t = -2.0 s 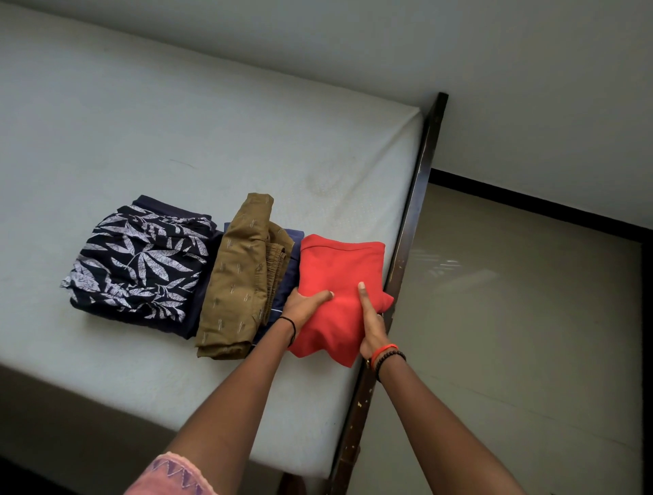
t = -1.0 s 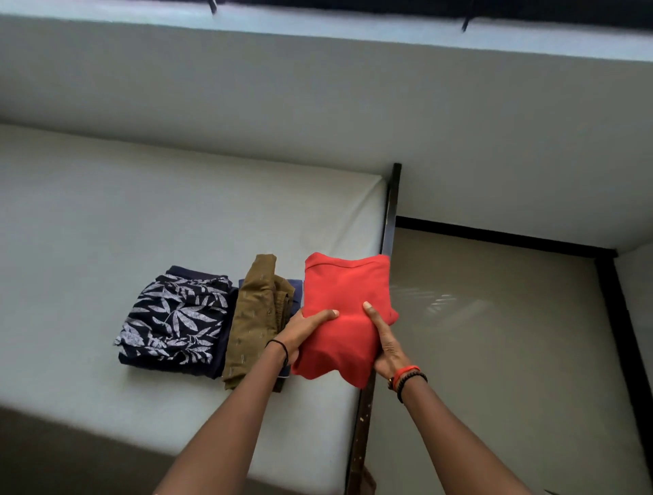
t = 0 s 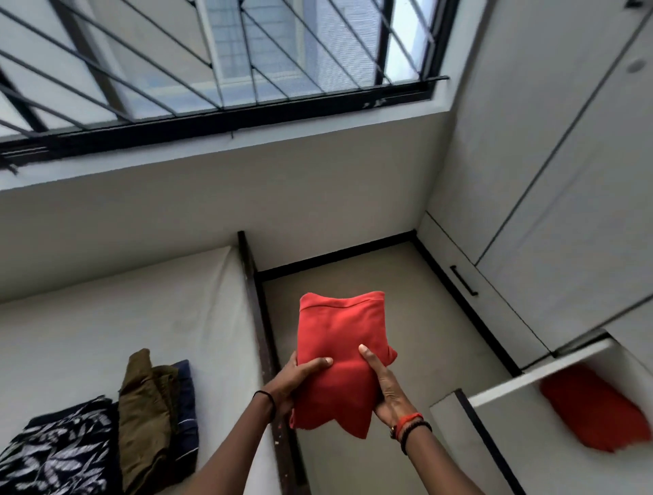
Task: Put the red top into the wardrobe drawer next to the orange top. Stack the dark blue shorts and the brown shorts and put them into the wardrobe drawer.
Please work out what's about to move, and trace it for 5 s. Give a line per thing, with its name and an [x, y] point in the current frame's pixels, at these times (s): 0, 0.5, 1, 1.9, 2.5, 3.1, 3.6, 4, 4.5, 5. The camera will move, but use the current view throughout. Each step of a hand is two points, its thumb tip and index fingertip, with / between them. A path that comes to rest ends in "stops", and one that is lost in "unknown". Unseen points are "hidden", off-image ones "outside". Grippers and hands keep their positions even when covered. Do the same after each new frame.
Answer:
folded red top: [341, 359] [458, 386] [567, 450] [638, 493] [629, 494] outside outside stops
left hand: [333, 363]/[321, 349] [488, 391]/[462, 371] [628, 444]/[587, 418] outside/[640, 466] outside/[642, 486] [639, 489]/[634, 470] [585, 423]/[582, 411] [473, 384]/[475, 371] [276, 405]/[274, 390] [147, 473]/[145, 460]
right hand: [356, 351]/[349, 355] [509, 387]/[492, 386] [651, 455]/[621, 450] outside outside outside [616, 445]/[614, 433] [513, 395]/[509, 386] [334, 377]/[334, 367] [200, 415]/[208, 393]

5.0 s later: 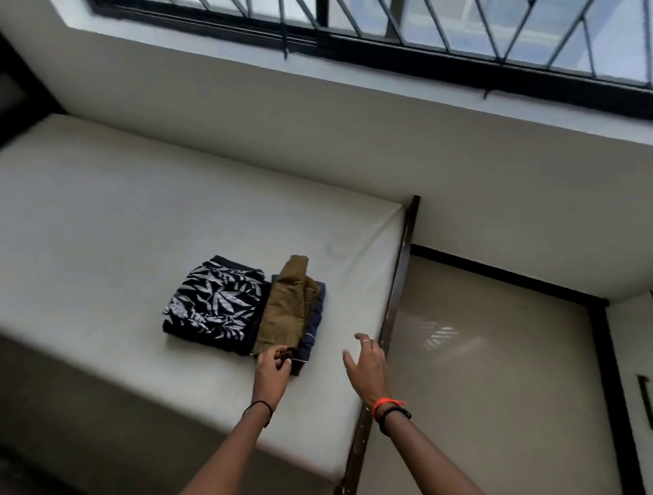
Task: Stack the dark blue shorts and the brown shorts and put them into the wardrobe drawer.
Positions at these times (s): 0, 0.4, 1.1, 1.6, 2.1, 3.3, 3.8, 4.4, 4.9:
stack of brown and dark blue shorts: [292, 311] [292, 311] [294, 314] [293, 314] [291, 314] [418, 356] [508, 408] outside outside
left hand: [286, 363]/[288, 351] [260, 351]/[258, 342] [281, 314]/[270, 296] [282, 315]/[273, 298] [280, 309]/[262, 303] [419, 339]/[404, 338] [515, 389]/[488, 381] [630, 480]/[589, 453] outside
right hand: [344, 352]/[355, 336] [300, 326]/[335, 312] [289, 302]/[313, 314] [286, 302]/[296, 311] [289, 305]/[294, 310] [440, 357]/[423, 356] [535, 408]/[510, 401] outside/[607, 494] outside

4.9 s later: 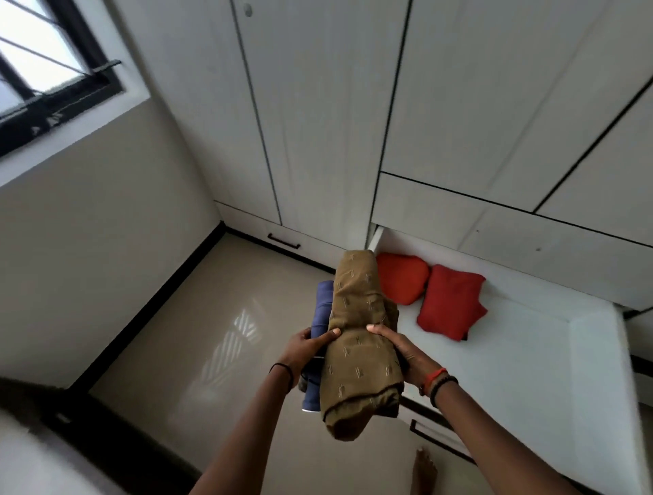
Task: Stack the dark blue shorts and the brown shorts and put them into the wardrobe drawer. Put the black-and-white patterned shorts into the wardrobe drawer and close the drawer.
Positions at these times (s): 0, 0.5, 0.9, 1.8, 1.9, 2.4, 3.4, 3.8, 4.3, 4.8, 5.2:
stack of brown and dark blue shorts: [355, 345] [500, 339] [520, 328] [518, 323] [517, 324] [524, 316] hidden hidden hidden hidden hidden
left hand: [347, 325]/[340, 331] [487, 324]/[475, 331] [504, 319]/[496, 327] [515, 348]/[498, 322] [515, 347]/[499, 321] [487, 314]/[471, 306] [189, 437]/[169, 428] outside outside outside outside
right hand: [370, 328]/[364, 333] [510, 333]/[497, 338] [531, 324]/[523, 326] [500, 325]/[513, 304] [499, 325]/[511, 303] [485, 312]/[491, 314] [214, 414]/[226, 398] outside outside outside outside

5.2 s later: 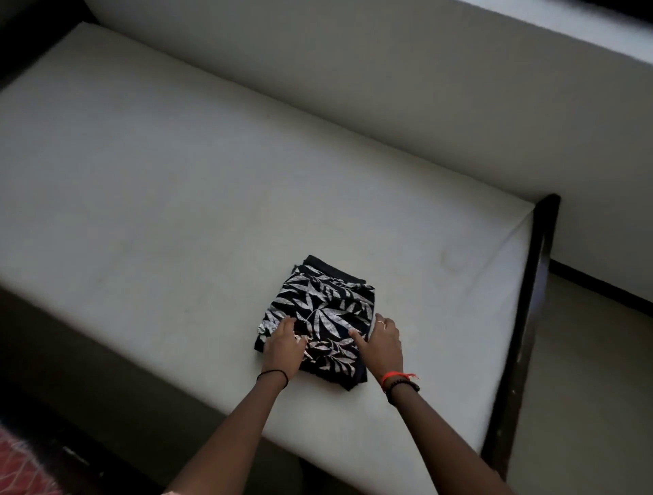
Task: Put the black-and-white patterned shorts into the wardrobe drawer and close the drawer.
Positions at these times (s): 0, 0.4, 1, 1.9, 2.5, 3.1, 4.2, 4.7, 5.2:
black-and-white patterned shorts: [319, 320] [327, 322] [320, 320] [405, 349] [627, 469] outside outside outside outside
left hand: [304, 334]/[291, 316] [307, 309]/[275, 290] [306, 301]/[301, 306] [387, 334]/[394, 335] [609, 442]/[601, 435] outside outside outside outside
right hand: [352, 329]/[381, 316] [330, 317]/[374, 317] [334, 312]/[339, 316] [433, 354]/[425, 348] outside/[628, 459] outside outside outside outside

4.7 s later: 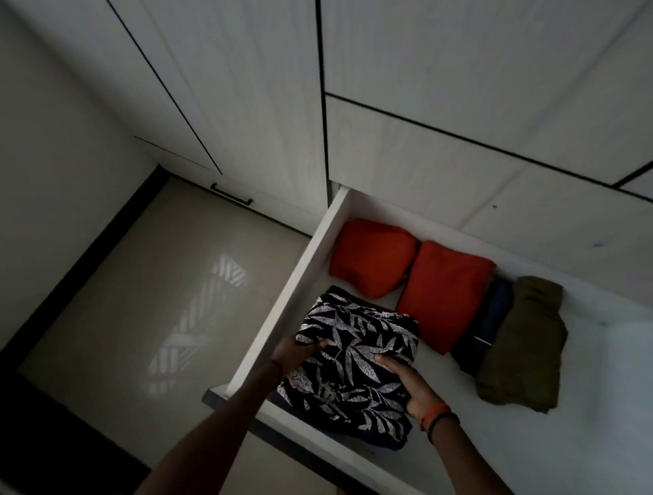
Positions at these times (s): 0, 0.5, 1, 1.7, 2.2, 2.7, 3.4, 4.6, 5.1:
black-and-white patterned shorts: [351, 364] [341, 343] [330, 348] [341, 379] stops
white wardrobe drawer: [454, 362] [454, 362] [454, 362] [454, 362] [455, 387] [456, 392] [468, 367] [483, 308] [481, 294]
left hand: [328, 344]/[320, 341] [307, 351]/[295, 330] [308, 403]/[308, 354] [311, 402]/[314, 393] outside/[319, 483] [317, 473]/[309, 484] [318, 468]/[327, 443] [382, 311]/[384, 308] [384, 279]/[382, 284]
right hand: [374, 357]/[370, 357] [363, 360]/[379, 354] [356, 367]/[373, 329] [361, 392]/[360, 368] outside/[341, 447] [351, 472]/[348, 435] [373, 431]/[367, 405] [443, 321]/[446, 331] unknown

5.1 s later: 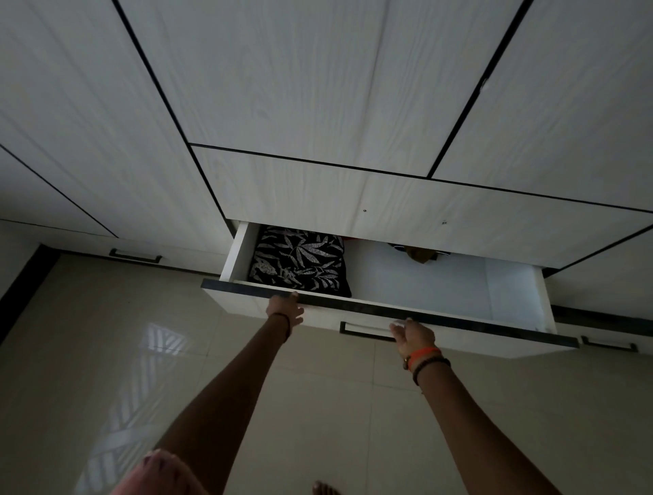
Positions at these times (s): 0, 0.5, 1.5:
white wardrobe drawer: [386, 286] [382, 276] [380, 260]
left hand: [296, 296]/[298, 302] [295, 285]/[301, 284] [322, 247]/[330, 235]

